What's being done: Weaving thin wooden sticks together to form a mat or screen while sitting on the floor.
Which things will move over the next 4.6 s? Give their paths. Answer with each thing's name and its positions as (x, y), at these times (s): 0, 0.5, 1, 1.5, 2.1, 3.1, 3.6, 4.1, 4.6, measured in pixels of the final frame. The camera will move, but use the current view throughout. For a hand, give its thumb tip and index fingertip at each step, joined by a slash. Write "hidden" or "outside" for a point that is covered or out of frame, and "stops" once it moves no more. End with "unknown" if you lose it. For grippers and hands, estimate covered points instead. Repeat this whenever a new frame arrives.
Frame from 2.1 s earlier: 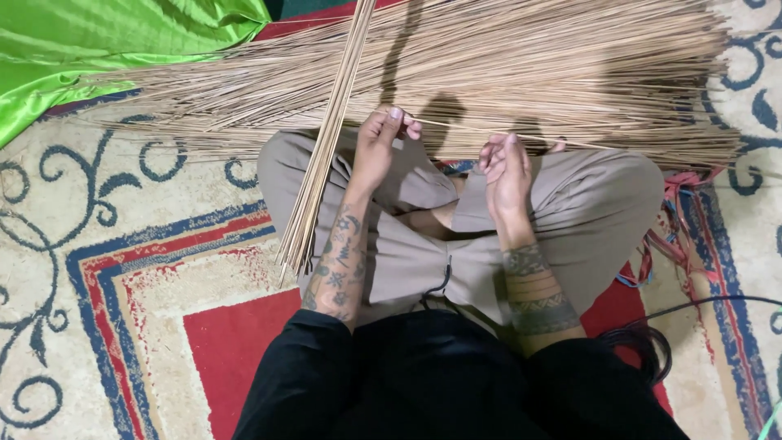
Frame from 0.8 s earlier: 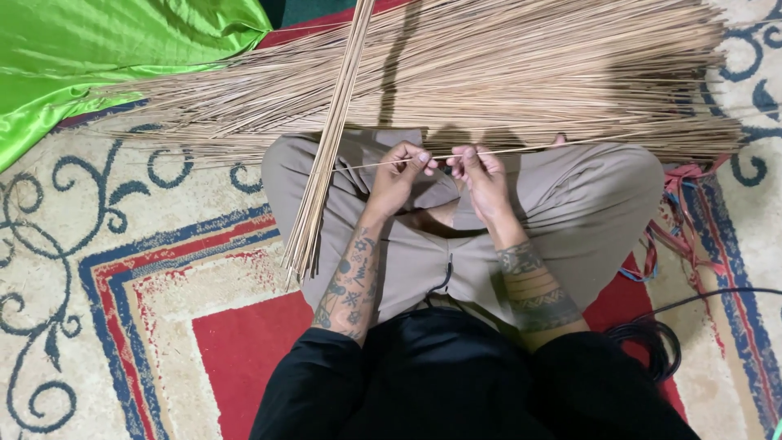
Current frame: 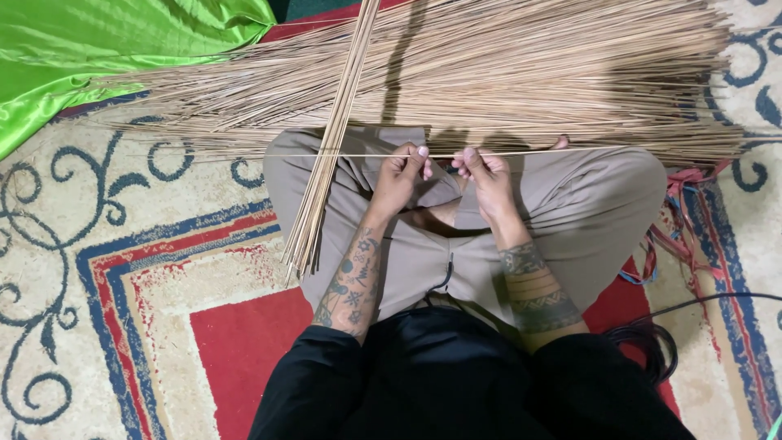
thin wooden stick: (513, 153) (502, 151) (442, 145) (370, 160) (372, 170) (367, 164) (343, 160) (341, 141) (614, 2)
left hand: (424, 148)/(429, 165) (446, 173)/(438, 146) (357, 143)/(368, 136) (437, 157)/(445, 154) (437, 178)/(436, 156) (387, 160)/(409, 161) (382, 153)/(403, 155) (342, 138)/(361, 143) (396, 143)/(396, 126)
right hand: (469, 147)/(457, 153) (469, 146)/(460, 148) (686, 144)/(658, 138) (469, 153)/(453, 151) (458, 160)/(447, 159) (469, 153)/(462, 153) (465, 155)/(461, 134) (576, 161)/(641, 165) (556, 169)/(551, 141)

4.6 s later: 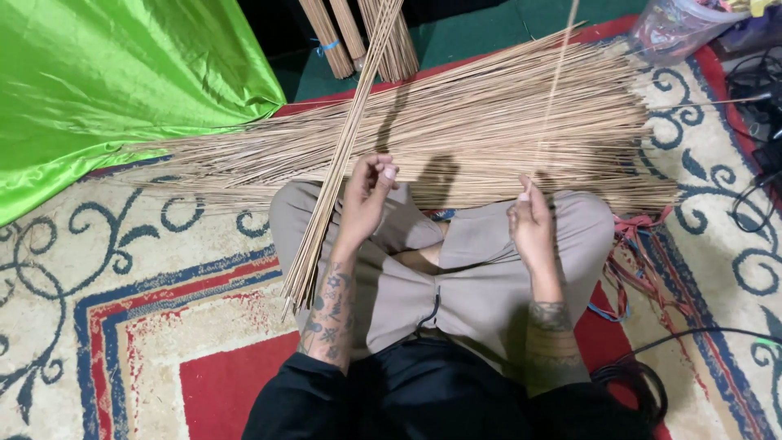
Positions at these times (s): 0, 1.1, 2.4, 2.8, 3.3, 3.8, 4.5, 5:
thin wooden stick: (558, 67) (435, 103) hidden hidden hidden hidden hidden hidden
left hand: (392, 171)/(391, 158) (373, 278)/(370, 284) (400, 210)/(394, 197) (377, 146)/(391, 158) (387, 155)/(399, 158) (415, 178)/(423, 182) (438, 189)/(441, 190) (417, 180)/(425, 175)
right hand: (528, 196)/(522, 174) (450, 69)/(435, 64) (475, 162)/(468, 154) (527, 147)/(516, 146) (458, 182)/(457, 189) (498, 166)/(478, 179) (448, 185)/(441, 183) (459, 180)/(454, 185)

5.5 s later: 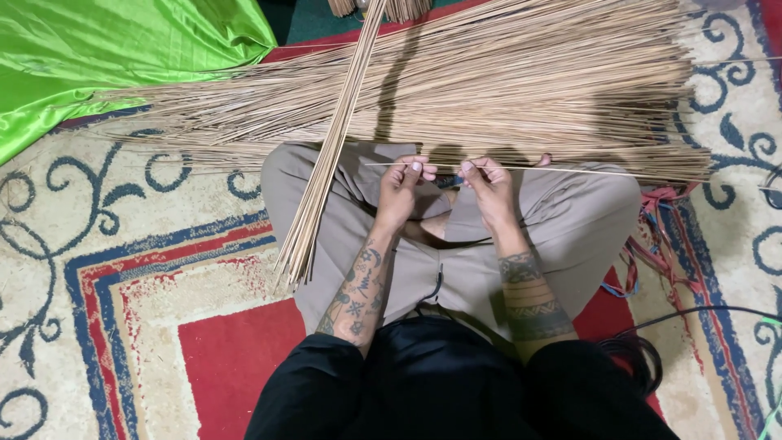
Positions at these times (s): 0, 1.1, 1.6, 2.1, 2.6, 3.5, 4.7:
thin wooden stick: (556, 170) (561, 166) (561, 164) (560, 165) (559, 164) (558, 164) (408, 155)
left hand: (418, 163)/(428, 159) (423, 174)/(432, 155) (421, 169)/(435, 166) (406, 159)/(419, 161) (415, 162)/(420, 156) (417, 162)/(425, 159) (303, 157)/(315, 160)
right hand: (464, 164)/(462, 165) (471, 161)/(466, 164) (478, 157)/(473, 161) (468, 161)/(465, 166) (471, 158)/(467, 166) (476, 157)/(471, 166) (638, 133)/(625, 128)

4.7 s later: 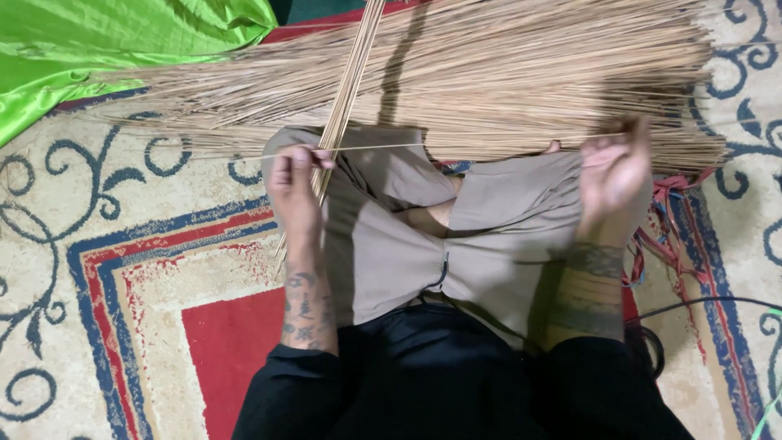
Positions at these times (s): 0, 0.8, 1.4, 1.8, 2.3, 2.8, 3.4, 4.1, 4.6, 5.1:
thin wooden stick: (409, 145) (404, 170) (364, 173) (341, 168) (306, 161) (324, 159) (340, 114) (480, 32) (422, 54) (383, 66)
left hand: (302, 149)/(314, 151) (441, 167)/(449, 167) (429, 168)/(437, 164) (428, 166)/(435, 165) (399, 156)/(408, 160) (409, 161)/(420, 167) (382, 127)/(391, 144) (407, 418)/(452, 419) (318, 390)/(377, 384) (367, 178)/(358, 159)
right hand: (648, 122)/(635, 117) (460, 168)/(453, 169) (468, 165)/(459, 161) (463, 164)/(457, 163) (479, 159)/(468, 163) (476, 161)/(466, 170) (487, 167)/(492, 143) (475, 129)/(464, 129) (420, 109)/(411, 112) (386, 126)/(382, 121)

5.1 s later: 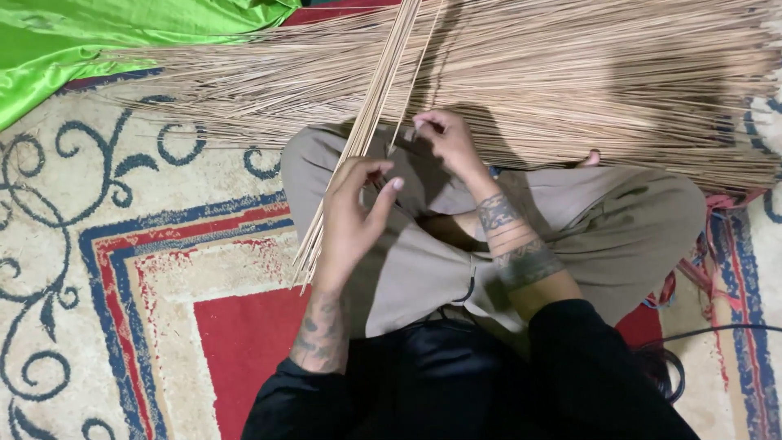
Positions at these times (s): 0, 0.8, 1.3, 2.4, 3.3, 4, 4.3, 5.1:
thin wooden stick: hidden hidden hidden hidden (591, 161) (593, 170) (589, 169) (573, 170)
left hand: (400, 185)/(392, 164) (317, 216)/(315, 210) (439, 167)/(432, 147) (442, 119)/(450, 114) (455, 155)/(459, 150) (453, 160)/(464, 164) (453, 163)/(462, 165) (458, 164)/(464, 164)
right hand: (418, 123)/(415, 117) outside (488, 147)/(483, 125) (475, 144)/(473, 143) (506, 141)/(494, 139) (480, 159)/(469, 165) stops

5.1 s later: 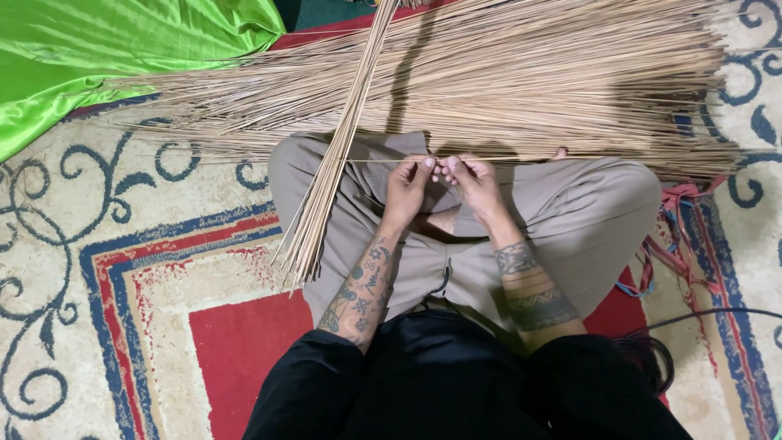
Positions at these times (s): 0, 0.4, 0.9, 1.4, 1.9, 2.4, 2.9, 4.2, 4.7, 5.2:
thin wooden stick: (538, 156) (512, 147) (501, 157) (505, 158) (500, 160) (481, 158) (457, 156) (446, 160) (435, 158) (422, 164)
right hand: (451, 158)/(442, 161) (468, 150)/(458, 143) (466, 154)/(457, 156) (461, 155)/(453, 158) (464, 156)/(455, 158) (466, 154)/(456, 160) (479, 148)/(460, 156) (470, 150)/(460, 155) (452, 171)/(451, 145) (456, 161)/(450, 166)

